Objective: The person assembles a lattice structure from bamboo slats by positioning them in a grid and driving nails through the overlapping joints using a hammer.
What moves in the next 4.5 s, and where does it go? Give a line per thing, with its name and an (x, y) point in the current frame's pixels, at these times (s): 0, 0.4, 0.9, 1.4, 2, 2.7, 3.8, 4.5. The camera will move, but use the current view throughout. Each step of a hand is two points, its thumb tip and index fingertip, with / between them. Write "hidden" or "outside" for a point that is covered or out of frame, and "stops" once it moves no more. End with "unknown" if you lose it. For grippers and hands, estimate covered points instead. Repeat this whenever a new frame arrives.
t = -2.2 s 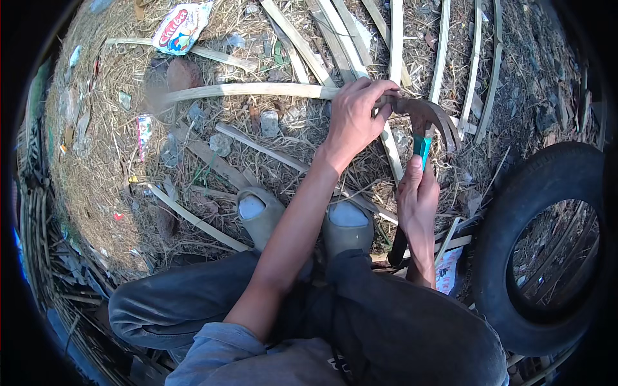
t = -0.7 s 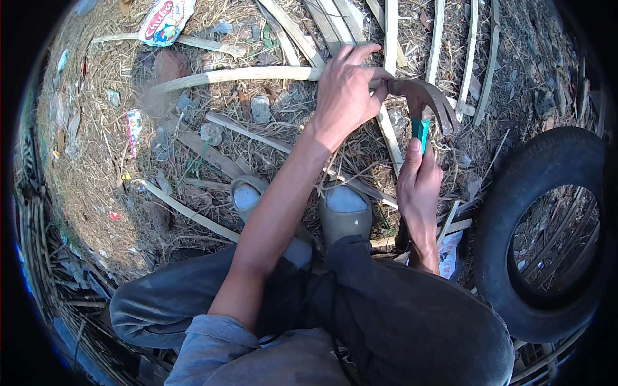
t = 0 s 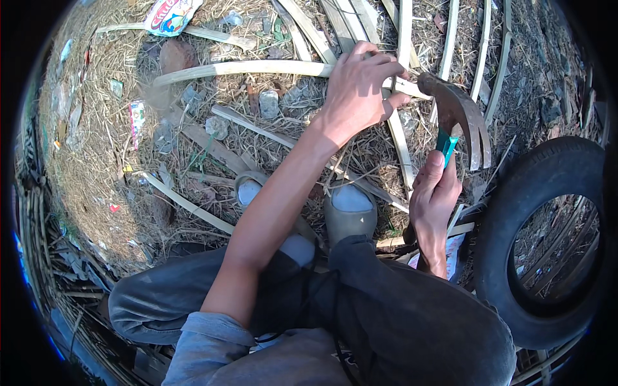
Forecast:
claw hammer with green and black handle: (446, 143) (426, 135) (423, 141) (417, 142) (436, 141) (436, 95) (445, 115) (436, 135)
left hand: (403, 99)/(402, 75) (398, 100)/(401, 70) (398, 100)/(402, 72) (393, 100)/(400, 74) (402, 105)/(405, 72) (391, 94)/(402, 72) (397, 88)/(392, 81) (399, 89)/(394, 85)
right hand: (434, 152)/(425, 155) (418, 146)/(414, 157) (415, 151)/(420, 145) (408, 152)/(412, 150) (427, 149)/(423, 156) (402, 87)/(424, 111) (441, 126)/(425, 148) (432, 145)/(420, 159)

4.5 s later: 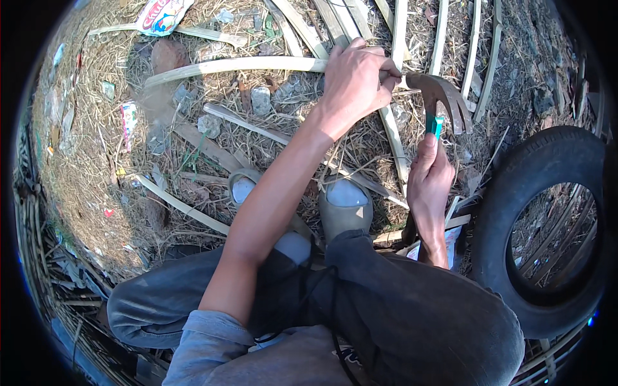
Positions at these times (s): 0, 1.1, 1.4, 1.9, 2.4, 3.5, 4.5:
claw hammer with green and black handle: (434, 125) (433, 127) (429, 123) (432, 128) (431, 122) (414, 129) (416, 139)
left hand: (396, 81)/(390, 76) (397, 86)/(393, 71) (407, 94)/(406, 64) (402, 106)/(404, 60) (396, 88)/(395, 64) (379, 96)/(391, 60) (380, 97)/(396, 62)
right hand: (430, 135)/(418, 150) (424, 135)/(416, 147) (422, 133)/(415, 145) (428, 136)/(415, 160) (427, 130)/(413, 154) (410, 139)/(401, 160) (407, 148)/(399, 157)

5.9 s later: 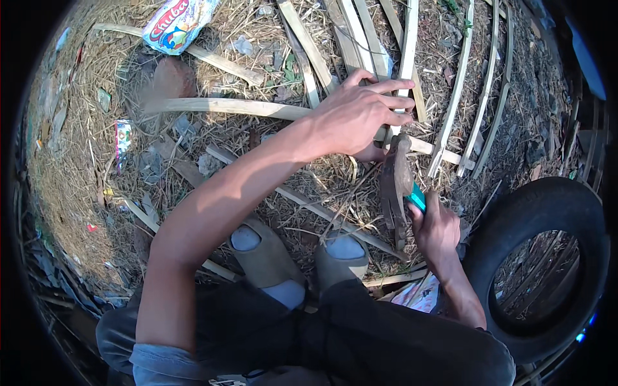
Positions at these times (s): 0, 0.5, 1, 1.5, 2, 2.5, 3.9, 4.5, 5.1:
claw hammer with green and black handle: (413, 196) (421, 209) (450, 185) (452, 196) (457, 194) (441, 219) (444, 186) (442, 180) (465, 201)
left hand: (376, 145)/(406, 123) (386, 152)/(404, 116) (390, 161)/(410, 118) (392, 158)/(407, 118) (394, 156)/(410, 113) (398, 158)/(413, 113) (393, 138)/(410, 114) (395, 135)/(413, 113) (401, 130)/(419, 110)
right hand: (409, 204)/(424, 205) (413, 210)/(421, 203) (442, 195)/(434, 213) (445, 203)/(431, 224) (449, 202)/(433, 226) (425, 224)/(425, 209) (437, 196)/(434, 214) (435, 191)/(433, 204) (455, 204)/(438, 215)

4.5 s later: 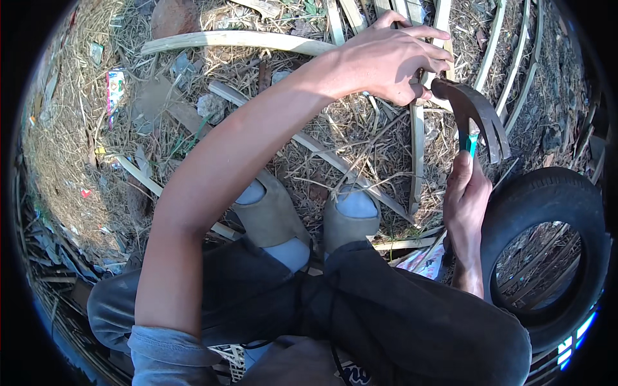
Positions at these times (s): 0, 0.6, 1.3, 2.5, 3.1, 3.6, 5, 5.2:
claw hammer with green and black handle: (468, 143) (491, 169) (473, 166) (495, 157) (456, 162) (468, 161) (490, 166) (475, 160)
left hand: (420, 88)/(439, 69) (426, 85)/(447, 68) (420, 87)/(449, 66) (417, 87)/(445, 66) (426, 84)/(463, 59) (415, 85)/(452, 68) (425, 85)/(465, 68) (408, 76)/(444, 55)
right hand: (462, 153)/(455, 168) (482, 170)/(460, 180) (467, 170)/(452, 179) (488, 164)/(462, 179) (454, 165)/(443, 178) (464, 167)/(443, 178) (474, 166)/(454, 175) (472, 166)/(443, 173)

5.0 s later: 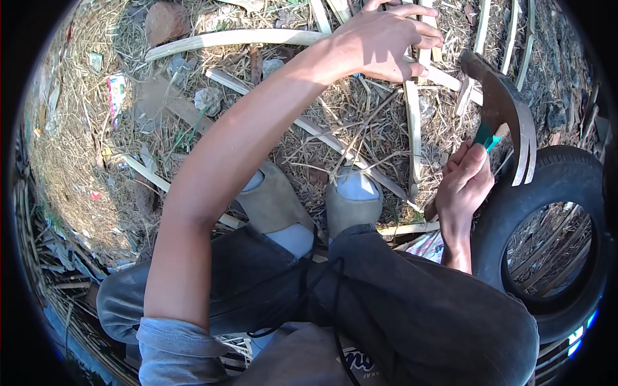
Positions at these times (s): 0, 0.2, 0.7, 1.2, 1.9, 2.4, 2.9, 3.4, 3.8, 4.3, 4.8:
claw hammer with green and black handle: (486, 140) (469, 135) (473, 138) (462, 137) (465, 125) (465, 125) (465, 125) (490, 146) (470, 110) (477, 137) (468, 138)
left hand: (410, 63)/(449, 42) (392, 56)/(426, 31) (408, 71)/(431, 49) (413, 94)/(439, 37) (402, 93)/(438, 40) (404, 88)/(434, 42) (410, 89)/(431, 38) (406, 99)/(433, 32) (394, 89)/(415, 39) (396, 89)/(426, 40) (403, 57)/(413, 44)
right hand: (468, 140)/(451, 153) (465, 140)/(438, 151) (463, 142)/(441, 155) (456, 149)/(435, 166) (433, 116)/(452, 108) (415, 88)/(422, 77) (455, 117)/(482, 117) (480, 140)/(488, 134) (445, 98)/(465, 104) (473, 124)/(478, 129) (400, 109)/(420, 101)

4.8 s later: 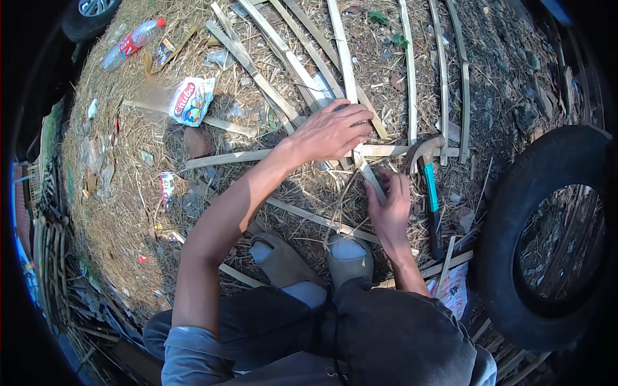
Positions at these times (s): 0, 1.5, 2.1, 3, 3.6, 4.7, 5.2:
grey concrete block: hidden outside outside outside outside (376, 73) (380, 217)
bamboo slat lattice frame: (348, 68) (348, 68) (348, 68) (348, 68) (348, 68) (359, 89) (364, 73)
left hand: (361, 142)/(367, 129) (366, 156)/(355, 163) (399, 33)/(394, 25) (398, 43)/(398, 27) outside (372, 160)/(345, 165) (377, 134)/(341, 150)
right hand: (368, 182)/(383, 171) outside/(445, 3) (425, 3)/(426, 10) outside outside (373, 119)/(424, 76) (385, 256)/(422, 204)

